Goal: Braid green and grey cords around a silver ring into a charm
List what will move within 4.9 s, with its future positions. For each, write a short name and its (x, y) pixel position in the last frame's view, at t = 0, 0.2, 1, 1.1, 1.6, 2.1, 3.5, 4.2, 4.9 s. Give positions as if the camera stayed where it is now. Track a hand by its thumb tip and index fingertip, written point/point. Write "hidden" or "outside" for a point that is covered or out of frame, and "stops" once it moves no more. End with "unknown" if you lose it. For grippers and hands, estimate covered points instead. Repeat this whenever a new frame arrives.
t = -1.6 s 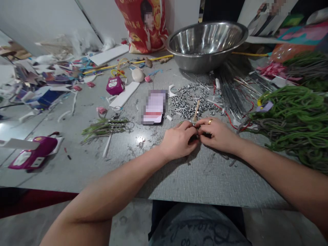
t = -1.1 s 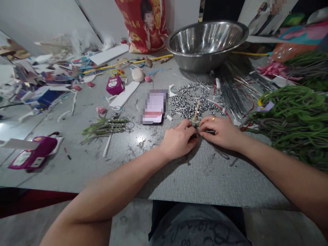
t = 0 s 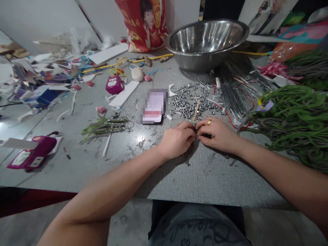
left hand: (192, 136)/(193, 139) (194, 140)/(194, 138) (196, 139)/(195, 135) (195, 139)/(195, 135) (192, 137)/(193, 138) (192, 137)/(193, 138) (184, 139)/(185, 136) (173, 138)/(173, 142) (163, 138)/(162, 140)
right hand: (199, 135)/(197, 139) (199, 135)/(198, 139) (202, 132)/(200, 135) (201, 133)/(199, 135) (199, 136)/(198, 139) (199, 135)/(198, 139) (209, 127)/(210, 129) (213, 125)/(214, 128) (216, 123)/(218, 126)

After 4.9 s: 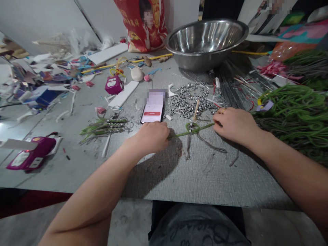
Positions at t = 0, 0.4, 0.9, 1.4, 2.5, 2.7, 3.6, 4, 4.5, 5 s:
green and grey cord braid: (193, 130) (193, 128) (192, 131) (194, 132) (195, 131) (197, 131) (198, 132) (198, 134) (195, 132) (195, 132)
left hand: (162, 138)/(162, 140) (180, 131)/(185, 128) (183, 134)/(191, 129) (184, 135)/(193, 134) (193, 142)/(193, 138) (197, 142)/(192, 136) (193, 140)/(194, 136) stops
right hand: (216, 123)/(218, 126) (203, 124)/(202, 124) (194, 135)/(192, 133) (198, 137)/(196, 136) (199, 137)/(197, 136) (202, 138)/(205, 139) (216, 149)/(199, 150) (208, 158)/(203, 159) (199, 141)/(198, 144) (198, 132)/(193, 134)

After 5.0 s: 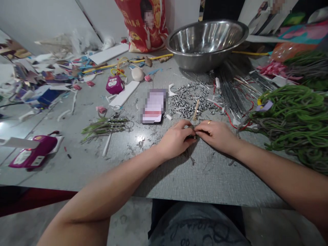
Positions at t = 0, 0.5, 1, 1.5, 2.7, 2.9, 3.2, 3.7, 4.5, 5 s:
left hand: (194, 139)/(195, 136) (194, 137)/(194, 135) (193, 136)/(193, 136) (193, 138)/(194, 135) (189, 131)/(194, 133) (187, 129)/(192, 132) (189, 131)/(194, 132) (196, 130)/(194, 128) (192, 127)/(193, 130) (190, 133)/(193, 135)
right hand: (198, 132)/(193, 134) (200, 137)/(198, 138) (198, 134)/(197, 135) (196, 143)/(196, 127) (204, 152)/(194, 127) (198, 151)/(192, 150) (193, 160)/(194, 166) (196, 127)/(198, 127) (195, 135)/(196, 134) (195, 138)/(196, 136)

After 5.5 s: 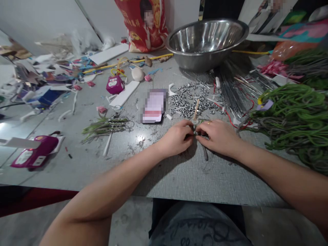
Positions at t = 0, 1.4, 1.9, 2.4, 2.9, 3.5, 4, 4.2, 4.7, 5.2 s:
green and grey cord braid: (195, 131) (198, 133) (198, 137) (196, 133) stops
left hand: (191, 138)/(193, 139) (192, 139)/(193, 134) (198, 141)/(195, 132) (196, 142)/(191, 120) (200, 144)/(187, 124) (196, 147)/(176, 128) (189, 134)/(193, 128) (189, 137)/(194, 128) (186, 137)/(193, 131) (185, 132)/(186, 132)
right hand: (197, 135)/(197, 133) (200, 166)/(210, 171) (199, 131)/(195, 131) (200, 138)/(198, 124) (199, 138)/(206, 122) (200, 141)/(216, 125) (202, 134)/(197, 125) (201, 136)/(196, 126) (205, 134)/(195, 130) (205, 129)/(202, 132)

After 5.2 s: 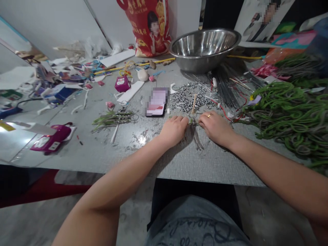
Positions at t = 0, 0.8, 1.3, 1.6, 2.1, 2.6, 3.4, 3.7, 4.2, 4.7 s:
left hand: (184, 124)/(184, 125) (184, 130)/(190, 125) (184, 130)/(187, 128) (183, 132)/(190, 132) (182, 135)/(191, 136) (184, 133)/(191, 131) (187, 123)/(186, 126) (183, 127)/(185, 126) (184, 129)/(189, 127) (183, 131)/(190, 131)
right hand: (201, 121)/(199, 125) (202, 130)/(193, 127) (202, 132)/(191, 128) (202, 132)/(192, 130) (203, 135)/(195, 136) (201, 133)/(196, 130) (198, 125)/(198, 127) (201, 125)/(200, 128) (202, 129)/(194, 127) (202, 132)/(193, 131)

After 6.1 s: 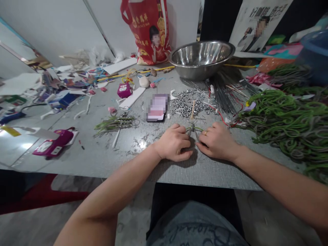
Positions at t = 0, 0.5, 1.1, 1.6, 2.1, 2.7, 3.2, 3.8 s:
left hand: (194, 153)/(183, 150) (196, 158)/(185, 157) (186, 131)/(189, 130) (186, 134)/(191, 134) (186, 134)/(191, 135) (186, 133)/(191, 134) stops
right hand: (196, 142)/(203, 143) (199, 137)/(207, 140) (210, 111)/(207, 112) (198, 126)/(197, 121) (193, 134)/(192, 131) (194, 134)/(192, 130) (197, 130)/(195, 132) (203, 124)/(200, 126)

